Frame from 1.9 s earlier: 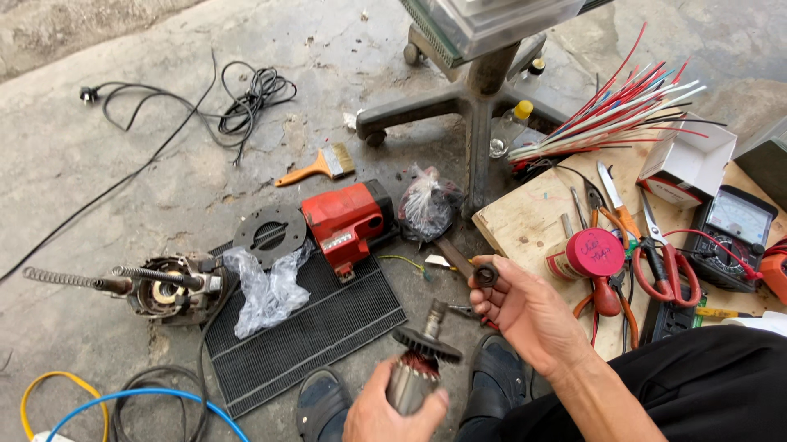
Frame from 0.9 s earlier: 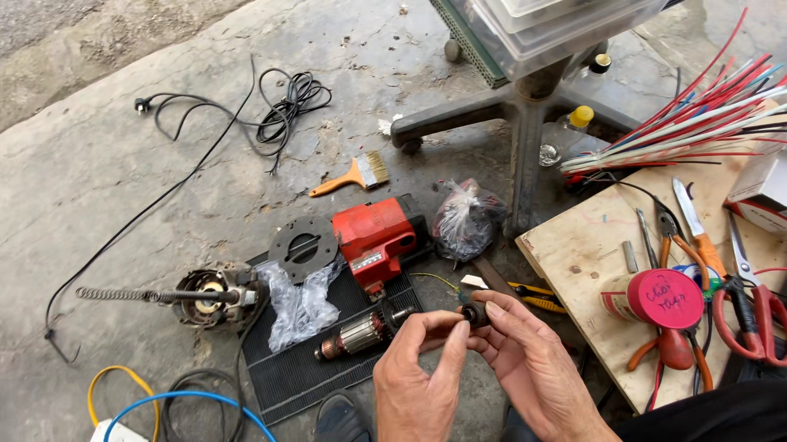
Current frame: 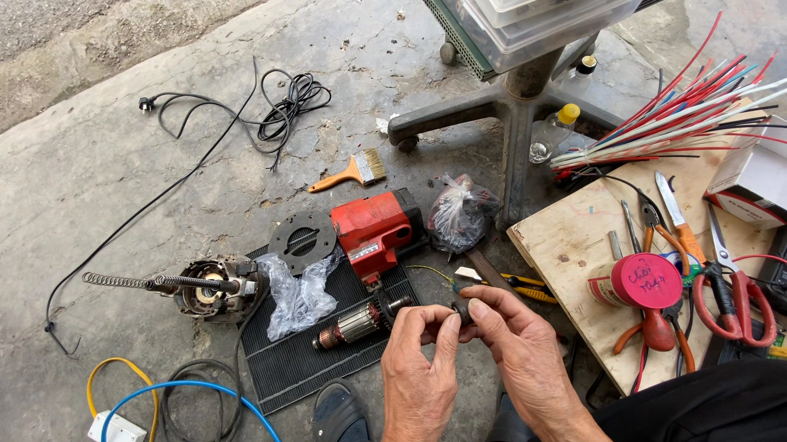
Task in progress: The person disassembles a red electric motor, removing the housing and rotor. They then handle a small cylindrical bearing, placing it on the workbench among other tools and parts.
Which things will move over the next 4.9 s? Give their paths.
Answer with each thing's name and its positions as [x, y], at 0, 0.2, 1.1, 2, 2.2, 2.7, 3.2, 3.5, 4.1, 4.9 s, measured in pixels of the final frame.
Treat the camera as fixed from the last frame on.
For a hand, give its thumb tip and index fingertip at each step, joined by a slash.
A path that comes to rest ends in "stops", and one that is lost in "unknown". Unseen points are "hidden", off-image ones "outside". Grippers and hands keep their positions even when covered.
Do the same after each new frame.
motor rotor with copper windings and black fan: [359, 324] [359, 324] [359, 324] [359, 324] [359, 324] [359, 324] [362, 323] [366, 325] [351, 341] [338, 376]
small dark cylindrical bearing nut: [464, 312] [455, 324] [453, 312] [458, 304] [457, 307] [440, 315] [426, 297] [422, 304] [466, 338] [465, 376]
left hand: [453, 319]/[454, 322] [443, 320]/[448, 315] [439, 324]/[462, 310] [452, 324]/[440, 303] [451, 323]/[442, 301] [432, 320]/[430, 306] [342, 311]/[368, 333] [356, 306]/[368, 327] [324, 323]/[344, 309] [307, 343]/[332, 341]
right hand: [476, 309]/[464, 294] [461, 323]/[461, 290] [440, 326]/[454, 301] [478, 308]/[451, 293] [476, 309]/[445, 302] [453, 316]/[441, 305] [423, 300]/[420, 288] [421, 309]/[415, 296] [463, 317]/[467, 358] [464, 400]/[464, 360]

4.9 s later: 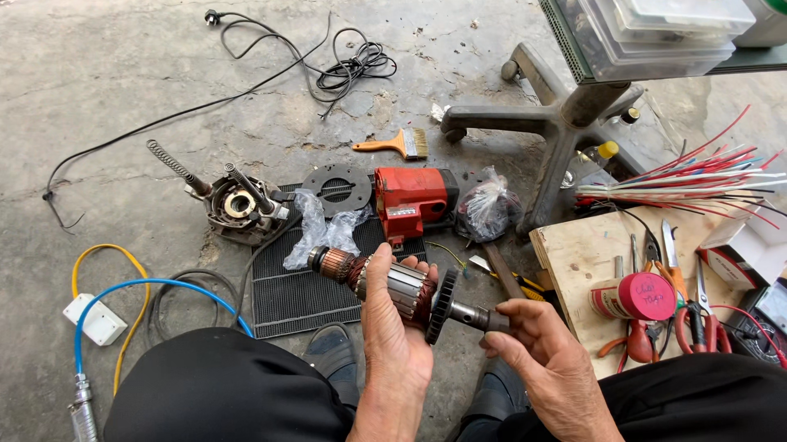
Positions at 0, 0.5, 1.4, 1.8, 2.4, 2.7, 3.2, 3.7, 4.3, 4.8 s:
right hand: [494, 341]/[498, 310] [498, 308]/[493, 341] [480, 342]/[485, 317] [482, 348]/[486, 325] [486, 336]/[482, 350] [478, 351]/[488, 321] [485, 350]/[488, 324] [509, 307]/[491, 372] [488, 343]/[491, 308] [500, 315]/[488, 353]

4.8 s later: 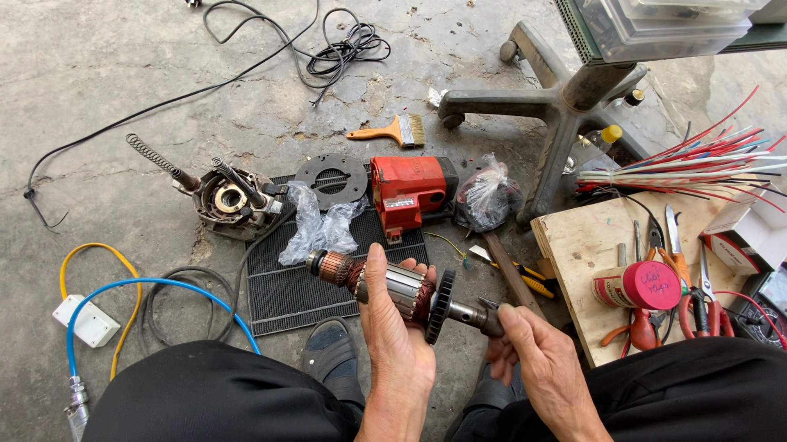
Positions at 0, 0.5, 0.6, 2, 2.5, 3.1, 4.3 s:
motor rotor with copper windings and black fan: [397, 289] [400, 287] [399, 287] [408, 284] [415, 305] [448, 288] [415, 313]
small dark cylindrical bearing nut: [493, 323] [495, 321] [493, 323] [490, 323] [499, 343] [512, 374] [446, 309]
left hand: [371, 251]/[385, 258] [373, 250]/[387, 259] [373, 250]/[388, 258] [391, 247]/[396, 255] [431, 292]/[421, 266] [441, 274]/[445, 254] [388, 299]/[427, 302]
right hand: [504, 310]/[491, 349] [500, 314]/[485, 326] [502, 315]/[490, 332] [476, 340]/[485, 318] [457, 375]/[485, 379] [475, 382]/[463, 342] [442, 332]/[457, 314]

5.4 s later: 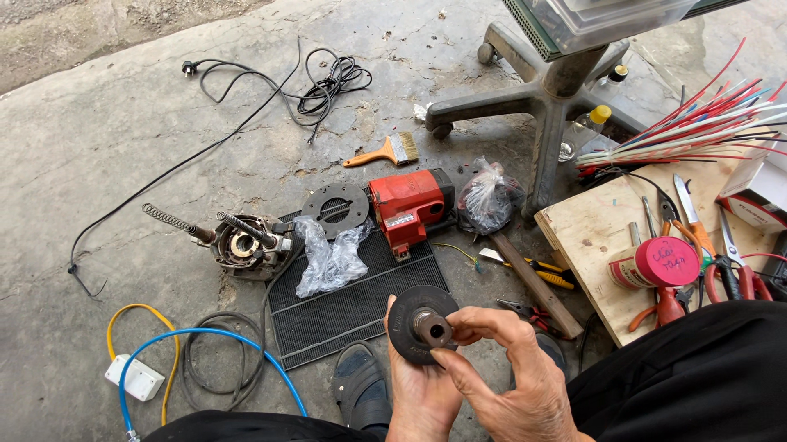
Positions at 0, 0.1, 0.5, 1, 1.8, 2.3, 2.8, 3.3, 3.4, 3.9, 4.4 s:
motor rotor with copper windings and black fan: [421, 329] [421, 330] [424, 330] [427, 328] [383, 324] [384, 329] [396, 324] [406, 311] [400, 311] [374, 319] [370, 320]
small dark cylindrical bearing nut: [435, 330] [432, 333] [424, 343] [448, 333] [477, 358] [472, 388] [471, 388] [469, 364] [468, 351] [467, 341] [468, 342]
left hand: [388, 303]/[424, 301] [391, 303]/[424, 304] [404, 308]/[433, 311] [395, 295]/[417, 302] [380, 300]/[382, 298] [388, 313]/[387, 295] [408, 309]/[404, 293] [415, 287]/[408, 286] [408, 285]/[395, 288] [360, 289]/[368, 295] [363, 289]/[365, 295]
right hand: [440, 358]/[464, 317] [437, 361]/[460, 321] [432, 368]/[452, 328] [452, 357]/[470, 320] [457, 379]/[459, 370] [447, 431]/[474, 416] [461, 416]/[480, 400] [462, 383]/[483, 381] [464, 363]/[478, 362] [484, 304]/[468, 334] [464, 353]/[464, 329]

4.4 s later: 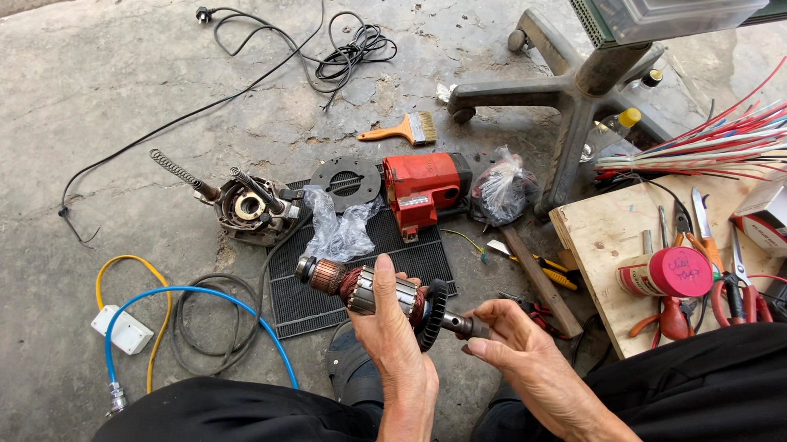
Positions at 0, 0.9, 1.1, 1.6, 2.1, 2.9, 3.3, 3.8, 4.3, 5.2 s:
motor rotor with copper windings and black fan: [384, 296] [388, 295] [385, 294] [390, 297] [413, 293] stops
small dark cylindrical bearing nut: [478, 329] [478, 331] [482, 328] [493, 321] [511, 315] [513, 310] [515, 307] [513, 306] [512, 307] [506, 308]
left hand: [381, 263]/[380, 270] [380, 263]/[383, 270] [376, 264]/[377, 268] [377, 283]/[381, 278] [405, 274]/[394, 275] [407, 274]/[398, 279] stops
right hand: [475, 340]/[475, 316] [486, 311]/[462, 340] [476, 338]/[466, 313] [473, 333]/[474, 304] [483, 317]/[485, 304] [525, 306]/[499, 293] [529, 304]/[507, 292] [526, 302]/[507, 292] [523, 303]/[506, 293] [505, 315]/[496, 293]

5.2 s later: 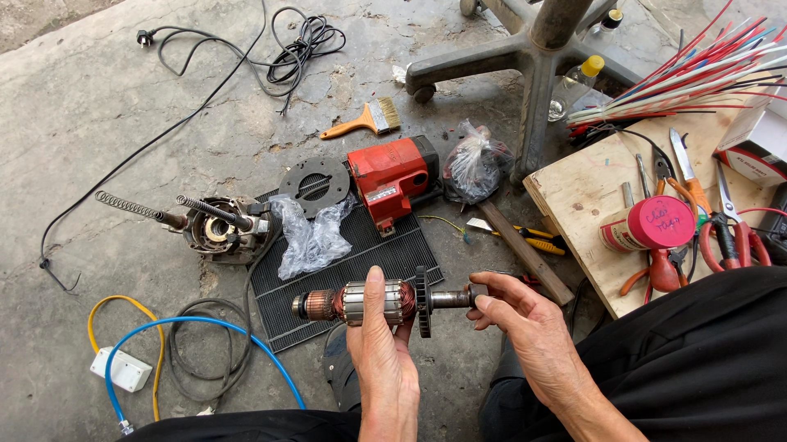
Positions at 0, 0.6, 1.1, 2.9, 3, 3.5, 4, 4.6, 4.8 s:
motor rotor with copper windings and black fan: [376, 302] [379, 300] [380, 299] [360, 282] [354, 280] [361, 269] stops
small dark cylindrical bearing nut: [478, 293] [480, 296] [481, 297] [585, 176] stops
tied clear plastic bag of parts: [476, 163] [476, 163] [476, 163] [472, 160] [470, 148] [450, 205] [467, 199] [546, 188] [593, 188]
left hand: [372, 276]/[369, 284] [379, 276]/[373, 281] [382, 277]/[373, 286] [358, 283]/[352, 277] [346, 271]/[364, 301] [460, 237]/[447, 210] [465, 229]/[461, 218] [511, 199]/[506, 202] [555, 201]/[551, 202]
right hand: [479, 301]/[470, 279] [480, 300]/[471, 281] [482, 297]/[470, 283] [486, 157]/[477, 145] [487, 156]/[490, 155] [465, 209]/[453, 207] [482, 227]/[475, 213] [606, 217]/[632, 194] [617, 206]/[644, 187]

